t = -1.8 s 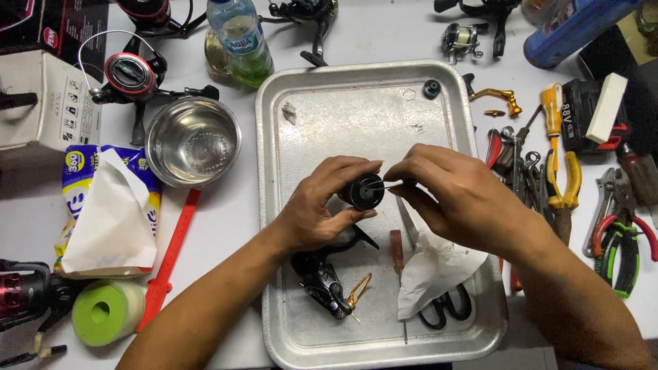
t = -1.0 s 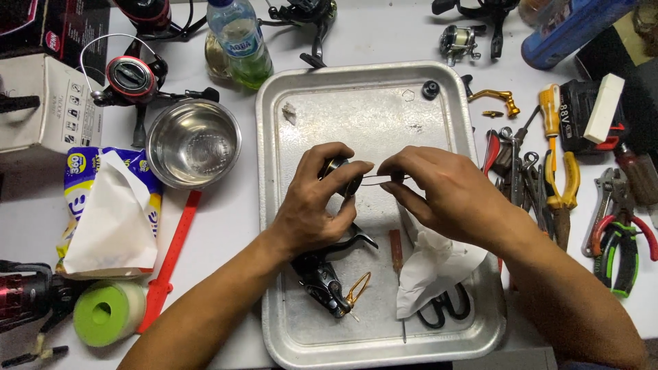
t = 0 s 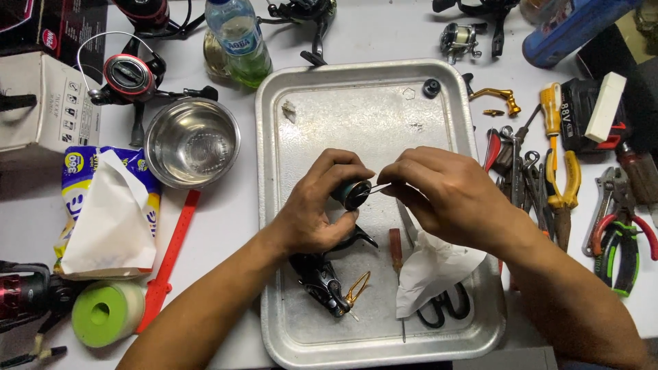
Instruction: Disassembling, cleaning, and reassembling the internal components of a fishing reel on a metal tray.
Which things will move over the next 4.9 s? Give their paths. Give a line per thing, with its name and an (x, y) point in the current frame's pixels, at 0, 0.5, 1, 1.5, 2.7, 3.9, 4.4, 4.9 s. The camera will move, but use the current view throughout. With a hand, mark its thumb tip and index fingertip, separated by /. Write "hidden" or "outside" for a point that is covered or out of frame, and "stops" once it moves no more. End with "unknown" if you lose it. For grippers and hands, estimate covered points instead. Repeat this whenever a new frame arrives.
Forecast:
black reel spool: (352, 192) (345, 183) (338, 162) (342, 169) stops
metal tweezers: (380, 187) (394, 156) (387, 168) (395, 167) (499, 138) (431, 172) (428, 229) (437, 247)
thin silver washer: hidden (375, 159) (370, 168) (376, 165) (462, 135) hidden hidden hidden
small brownish washer: hidden (346, 184) (339, 161) (344, 169) stops
crumpled white tissue: (434, 267) (434, 267) (434, 267) (434, 267) (449, 284) (371, 199) (376, 196) (376, 197)
left hand: (351, 211)/(371, 174) (353, 204)/(362, 163) (354, 181)/(341, 144) (356, 187)/(346, 151) (441, 258)/(431, 251) (362, 194)/(364, 195) (361, 197)/(365, 197) (363, 200)/(365, 202)
right hand: (385, 190)/(384, 177) (403, 155)/(398, 155) (396, 165)/(394, 167) (418, 164)/(405, 164) (499, 138)/(495, 128) (439, 169)/(434, 157) (437, 225)/(434, 220) (407, 199)/(405, 190)

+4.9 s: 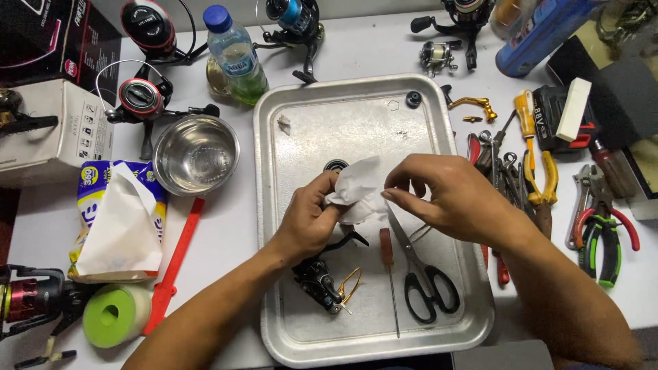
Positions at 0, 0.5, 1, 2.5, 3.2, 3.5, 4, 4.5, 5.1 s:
crumpled white tissue: (358, 189) (357, 200) (357, 206) (361, 216) (365, 220) (366, 220) (364, 219) stops
left hand: (352, 199)/(354, 201) (348, 197)/(359, 199) (356, 201)/(358, 204) (351, 193)/(359, 205) (355, 202)/(357, 196) (353, 200)/(356, 193) (356, 205)/(359, 195) (351, 202)/(354, 185) (356, 200)/(359, 186)
right hand: (391, 196)/(389, 188) (376, 199)/(371, 192) (372, 198)/(368, 194) (369, 198)/(372, 196) (364, 195)/(368, 197) (367, 194)/(371, 195) (370, 198)/(370, 198) (370, 192)/(377, 193) (368, 192)/(376, 196)

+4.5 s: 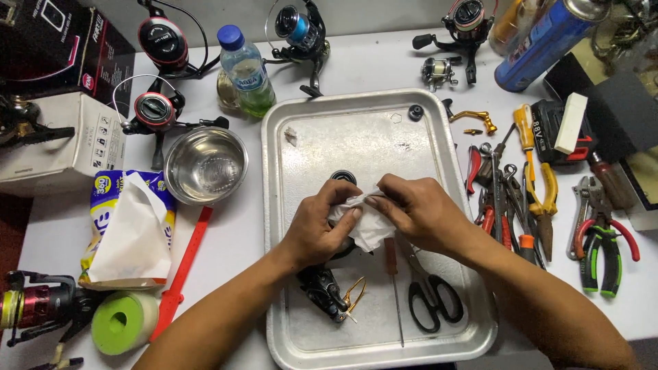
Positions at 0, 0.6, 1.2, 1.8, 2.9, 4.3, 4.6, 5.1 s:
crumpled white tissue: (367, 223) (367, 225) (366, 237) (366, 231) (366, 223) (372, 222) stops
left hand: (356, 211)/(359, 195) (361, 210)/(364, 195) (367, 208)/(361, 210) (356, 202)/(359, 200) (358, 201)/(359, 198) (362, 213)/(357, 194) (372, 223)/(360, 212) (372, 223)/(361, 210)
right hand: (374, 201)/(381, 203) (372, 201)/(380, 205) (372, 213)/(368, 213) (373, 212)/(371, 210) (375, 212)/(372, 202) (371, 204)/(369, 200) (366, 207)/(366, 199) (368, 211)/(370, 205)

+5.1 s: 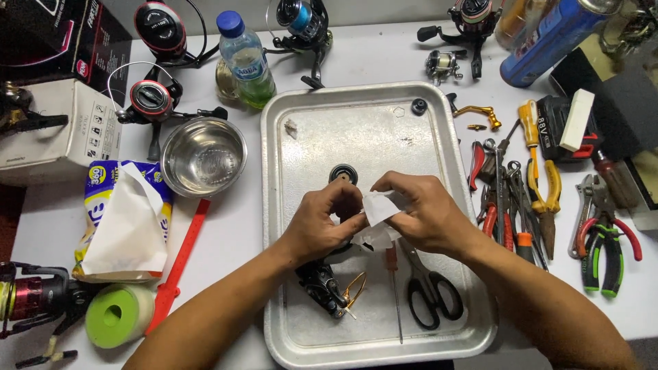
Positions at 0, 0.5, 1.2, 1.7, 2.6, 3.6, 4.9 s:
thin silver washer: hidden hidden hidden hidden (367, 198) (385, 181) hidden
crumpled white tissue: (377, 218) (377, 220) (374, 215) (369, 213) (370, 219) (350, 222) (330, 207)
left hand: (373, 218)/(362, 205) (372, 219)/(363, 204) (368, 213)/(361, 202) (358, 197)/(356, 189) (362, 206)/(364, 197) (356, 210)/(358, 202) (330, 185)/(335, 193)
right hand: (369, 206)/(371, 200) (370, 202)/(372, 202) (368, 204)/(366, 199) (375, 201)/(364, 196) (376, 201)/(374, 194) (393, 175)/(394, 184) (384, 129)/(384, 123)

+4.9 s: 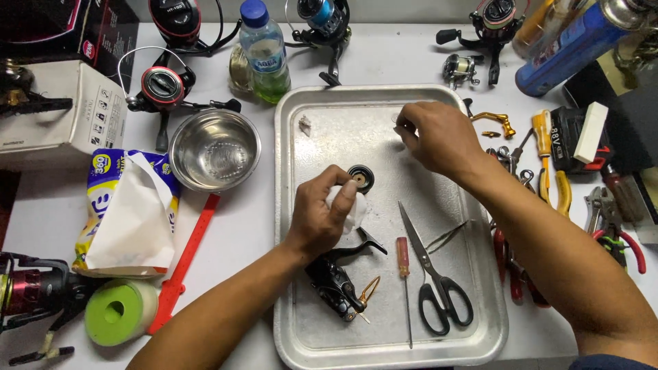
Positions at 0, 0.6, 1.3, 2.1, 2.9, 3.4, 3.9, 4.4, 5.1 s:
black reel spool: (360, 179) (360, 179) (362, 185) (380, 199) (382, 200) (381, 199) (375, 191) stops
metal tweezers: (446, 237) (446, 236) (446, 236) (406, 192) (401, 199) (422, 192) (405, 195) (428, 200) (434, 244)
small brownish washer: (360, 180) (360, 180) (362, 185) (380, 201) (381, 200) (388, 191) (386, 197) (382, 199) (389, 209)
crumpled white tissue: (350, 209) (336, 189) (344, 196) (357, 206) (357, 205) (356, 203) (351, 199) (348, 202) (352, 207)
left hand: (352, 186)/(354, 194) (347, 197)/(344, 157) (373, 202)/(359, 172) (388, 219)/(382, 181) (392, 218)/(382, 182) (388, 216)/(380, 181) (377, 198)/(378, 178) (378, 197)/(376, 197) (384, 205)/(382, 202)
right hand: (402, 131)/(403, 124) (422, 237)/(418, 228) (464, 228)/(450, 231) (401, 201)/(392, 184) (405, 204)/(407, 207) (410, 193)/(407, 191) (405, 197)/(401, 198) (420, 205)/(418, 198) (414, 229)/(411, 213)

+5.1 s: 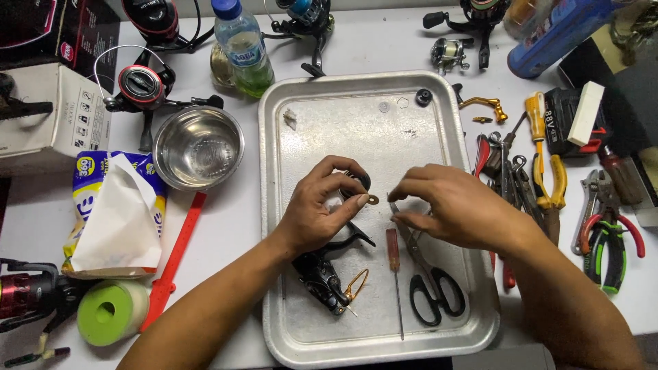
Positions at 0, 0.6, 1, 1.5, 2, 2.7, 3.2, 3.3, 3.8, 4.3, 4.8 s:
small brownish washer: (372, 199) (366, 215) (378, 181) (383, 186) hidden hidden hidden hidden hidden hidden hidden
crumpled white tissue: (334, 199) (341, 203) (349, 193) (365, 201) (361, 208) (359, 209) (361, 216) (360, 217) (361, 220) (362, 215) (373, 198)
left hand: (365, 196)/(365, 193) (340, 204)/(343, 166) (335, 200)/(344, 159) (356, 192)/(371, 176) (364, 191)/(363, 180) (356, 186)/(360, 182) (362, 192)/(367, 194) (360, 192)/(366, 195) (361, 196)/(370, 197) (363, 190)/(368, 190) (361, 192)/(362, 178)
right hand: (400, 219)/(397, 203) (372, 216)/(369, 211) (384, 185)/(382, 182) (388, 183)/(389, 180) (377, 195)/(370, 186) (374, 209)/(374, 203) (377, 205)/(374, 201) (375, 208)/(373, 202) (374, 209)/(367, 195) (376, 208)/(373, 189) (389, 188)/(384, 179)

